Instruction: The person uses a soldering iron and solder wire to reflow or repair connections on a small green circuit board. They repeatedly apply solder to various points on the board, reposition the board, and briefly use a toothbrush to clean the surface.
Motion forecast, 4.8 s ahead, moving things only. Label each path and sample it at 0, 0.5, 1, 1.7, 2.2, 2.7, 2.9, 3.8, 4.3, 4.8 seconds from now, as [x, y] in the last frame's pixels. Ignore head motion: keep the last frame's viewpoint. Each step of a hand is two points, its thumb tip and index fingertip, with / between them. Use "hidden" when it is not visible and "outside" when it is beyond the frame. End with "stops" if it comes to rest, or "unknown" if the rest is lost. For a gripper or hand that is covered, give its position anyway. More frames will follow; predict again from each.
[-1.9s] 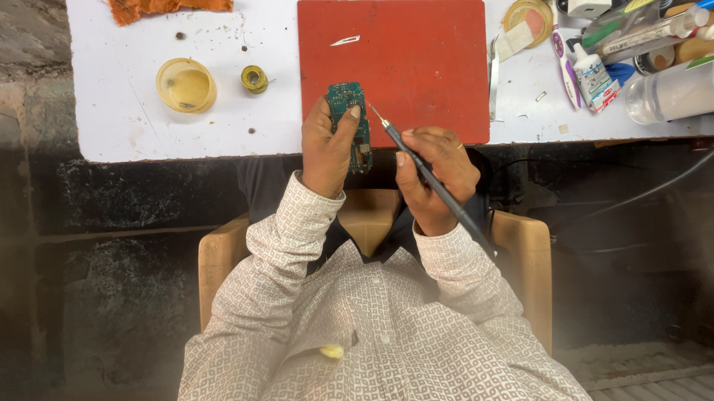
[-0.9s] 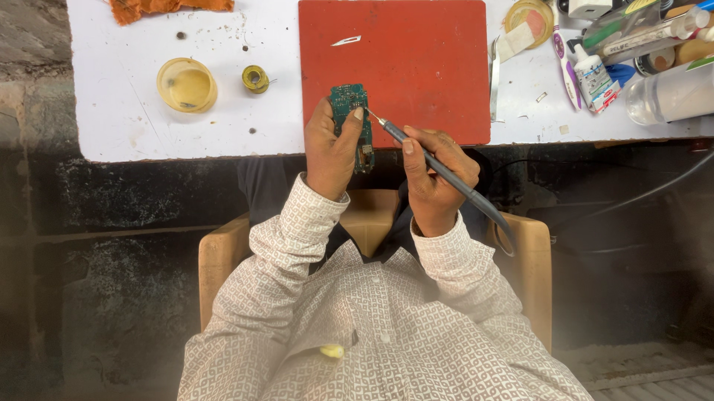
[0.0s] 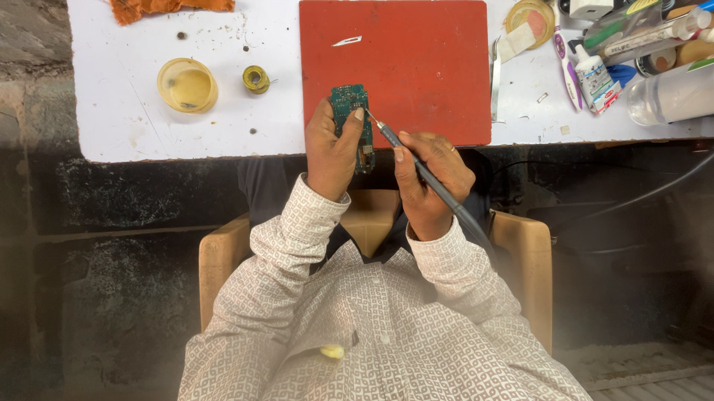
right hand: [398, 145]/[405, 134] [399, 144]/[405, 135] [408, 141]/[410, 131] [402, 141]/[406, 130] [396, 144]/[401, 134] [397, 144]/[401, 134] [396, 144]/[400, 135] [411, 144]/[413, 132] [403, 144]/[405, 133] [419, 148]/[418, 137]

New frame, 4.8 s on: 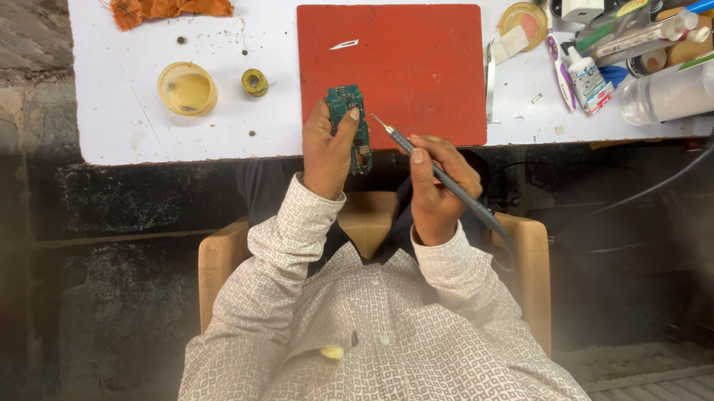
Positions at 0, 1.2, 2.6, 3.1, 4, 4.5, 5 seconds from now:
small green circuit board: [350, 128] [333, 104] [368, 119] stops
grey soldering iron: [437, 173] [589, 197] [443, 149] stops
left hand: [355, 110]/[356, 111] [335, 94]/[343, 78] [375, 127]/[380, 93] [373, 126]/[379, 96] [375, 124]/[376, 98] stops
right hand: [417, 149]/[415, 138] [602, 188]/[591, 176] [419, 138]/[420, 129] stops

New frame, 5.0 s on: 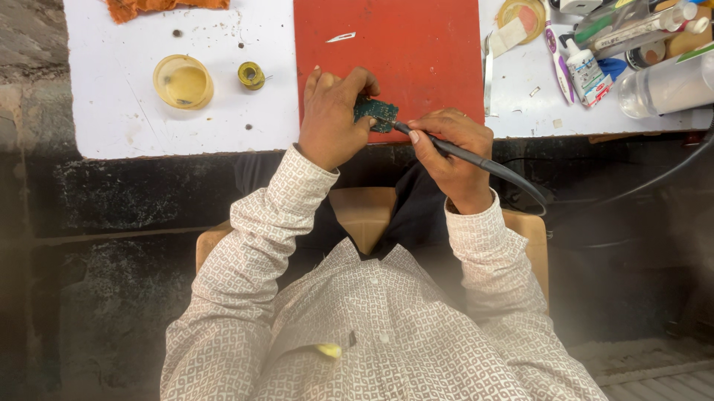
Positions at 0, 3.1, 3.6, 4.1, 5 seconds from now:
small green circuit board: [367, 113] [328, 112] [330, 115] [342, 114] [364, 107]
purple and white toothbrush: [556, 55] [556, 55] [556, 55] [556, 55] [580, 75]
left hand: [372, 119]/[371, 94] [328, 134]/[325, 87] [328, 136]/[327, 96] [335, 132]/[337, 107] [355, 128]/[358, 110]

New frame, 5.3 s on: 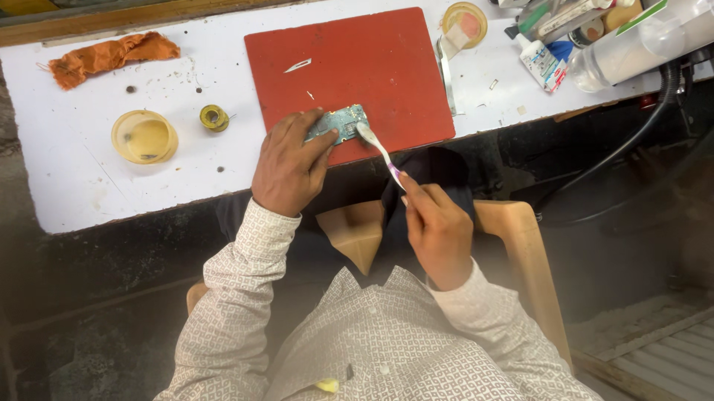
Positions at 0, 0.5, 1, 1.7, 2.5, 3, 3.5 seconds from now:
purple and white toothbrush: [392, 167] [380, 177] [371, 164] [378, 162] [487, 62] stops
left hand: [329, 149]/[332, 132] [330, 148]/[333, 133] [329, 148]/[333, 133] [330, 148]/[331, 134] [327, 148]/[321, 121] [312, 136]/[298, 108] [311, 137]/[295, 105]
right hand: [408, 199]/[402, 174] [392, 215]/[383, 180] [384, 204]/[375, 169] [391, 198]/[383, 167] [478, 73]/[490, 46] unknown

